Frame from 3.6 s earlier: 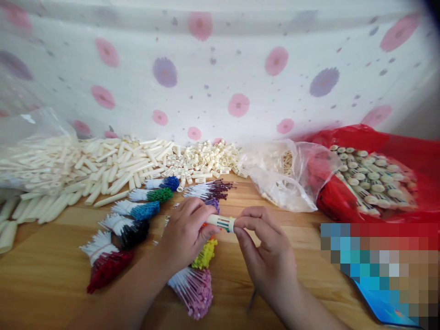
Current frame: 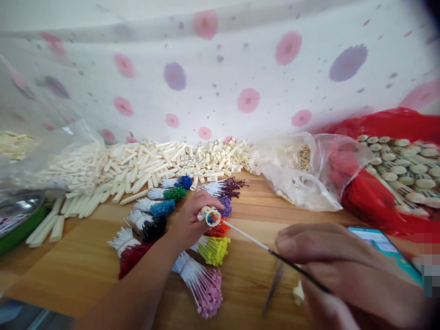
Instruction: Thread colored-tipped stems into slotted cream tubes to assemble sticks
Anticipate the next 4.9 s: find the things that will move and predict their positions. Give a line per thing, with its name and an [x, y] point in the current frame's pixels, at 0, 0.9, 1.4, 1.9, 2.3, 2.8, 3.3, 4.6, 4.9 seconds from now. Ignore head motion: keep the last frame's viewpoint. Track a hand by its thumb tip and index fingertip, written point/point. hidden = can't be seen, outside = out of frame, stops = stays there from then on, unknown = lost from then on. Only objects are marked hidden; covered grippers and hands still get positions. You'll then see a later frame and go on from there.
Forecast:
slotted cream tube: [210, 216] [215, 221] [219, 221] [220, 220] [218, 216] [219, 219] [205, 202] [220, 221] [222, 219]
black-tipped white stem: [269, 250] [235, 238] [229, 224] hidden hidden hidden hidden hidden hidden
metal tweezers: [273, 287] [273, 287] [273, 287] hidden hidden hidden [285, 308] [275, 238] [275, 239]
left hand: [220, 216]/[223, 210] [225, 220]/[227, 217] [218, 213]/[220, 213] [215, 210]/[216, 209] [215, 208]/[213, 209] [217, 210]/[213, 210] [219, 206]/[216, 210] [232, 226]/[228, 231] [230, 220]/[228, 219]
right hand: [294, 289]/[289, 274] [259, 257]/[246, 256] [238, 230]/[232, 231] [235, 226]/[229, 228] [235, 226]/[226, 224] [238, 225]/[234, 233] [295, 281]/[276, 283] [264, 242]/[260, 234] [265, 241]/[261, 237]

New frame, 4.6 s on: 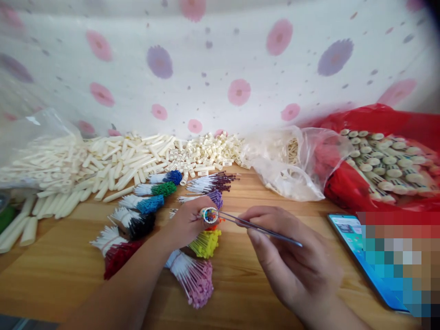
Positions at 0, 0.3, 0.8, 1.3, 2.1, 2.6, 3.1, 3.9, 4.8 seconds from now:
slotted cream tube: [209, 215] [211, 213] [207, 209] [211, 214] [157, 209] [86, 253] [101, 254] [104, 252] [219, 194]
metal tweezers: [261, 229] [262, 230] [266, 232] [262, 233] [241, 224] [244, 226] stops
left hand: [221, 220]/[218, 224] [220, 214]/[218, 213] [217, 213]/[214, 214] [221, 220]/[218, 218] [180, 211]/[180, 212] [93, 255]/[99, 245] [104, 255]/[111, 238] [106, 254]/[112, 238] [224, 203]/[222, 206]
right hand: [252, 233]/[247, 226] [253, 233]/[248, 229] [255, 234]/[251, 227] [253, 236]/[248, 230] [257, 244]/[252, 248] unknown

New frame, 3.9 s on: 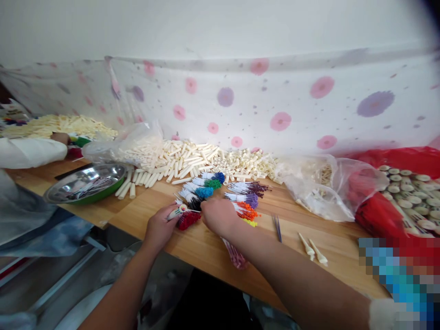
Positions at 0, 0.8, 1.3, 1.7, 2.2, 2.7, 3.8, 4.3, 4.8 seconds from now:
slotted cream tube: [177, 212] [265, 189] [260, 193] [262, 197] [264, 200] [263, 200] [267, 203] [267, 201] [265, 198]
red-tipped white stem: hidden [278, 198] [303, 192] [309, 206] [303, 203] [294, 202] [281, 203] hidden hidden
left hand: [180, 213]/[180, 205] [270, 195]/[266, 198] [270, 199]/[270, 193] [270, 200]/[272, 199] [273, 202]/[273, 201] [269, 201]/[271, 200] [270, 201]/[270, 198] [262, 195]/[266, 191] [253, 191]/[259, 187]
right hand: [206, 211]/[206, 212] [280, 204]/[278, 198] [312, 205]/[314, 196] [320, 220]/[319, 214] [310, 215]/[314, 207] [301, 219]/[306, 204] [285, 207]/[284, 204] [286, 203]/[281, 203] [283, 201]/[278, 201]

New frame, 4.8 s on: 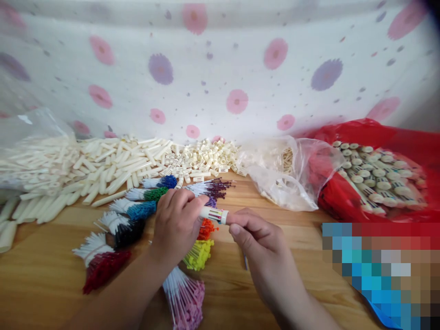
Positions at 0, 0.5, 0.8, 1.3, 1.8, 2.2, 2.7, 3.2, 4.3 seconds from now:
slotted cream tube: [214, 214] [199, 215] [180, 204] [192, 211] [198, 224] [202, 226] [206, 225] [211, 223] [209, 219]
cream tapered end plug: hidden hidden [292, 266] [291, 251] [239, 270] [212, 242] [220, 238] [214, 225] [219, 222]
left hand: [198, 207]/[206, 199] [210, 211]/[205, 219] [201, 202]/[194, 211] [211, 211]/[202, 221] [214, 220]/[205, 230] [214, 223]/[205, 232] [212, 223]/[208, 232] [218, 227]/[206, 233] [218, 222]/[208, 228]
right hand: [231, 224]/[223, 227] [277, 211]/[273, 201] [278, 231]/[268, 232] [298, 269]/[289, 271] [242, 268]/[229, 254] [214, 254]/[209, 245] [211, 242]/[210, 227] [227, 233]/[213, 220] [228, 224]/[223, 220]

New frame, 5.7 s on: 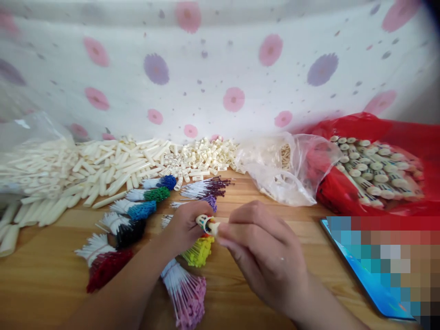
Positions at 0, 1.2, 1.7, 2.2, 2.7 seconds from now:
slotted cream tube: [205, 223] [204, 226] [206, 223] [216, 215] [215, 212]
cream tapered end plug: [215, 228] [211, 232] [213, 224] [224, 205] [221, 200]
left hand: [214, 220]/[206, 227] [216, 219]/[210, 230] [211, 220]/[206, 225] [233, 225]/[233, 218] [231, 228]/[228, 229]
right hand: [225, 236]/[217, 234] [217, 245]/[213, 246] [220, 230]/[218, 237] [233, 210]/[228, 196] [212, 225]/[218, 195]

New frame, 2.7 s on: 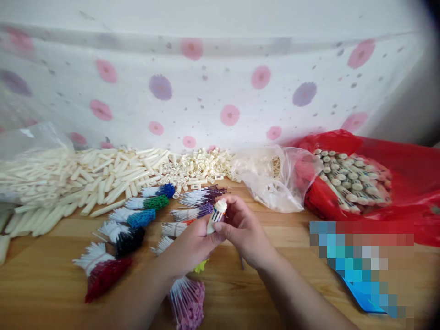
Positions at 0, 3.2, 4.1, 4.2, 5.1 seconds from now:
smartphone with blue screen: [351, 270] outside outside outside hidden
right hand: [214, 228]/[219, 201] outside [263, 272]/[250, 244] [269, 258]/[258, 236] [278, 251]/[271, 232]

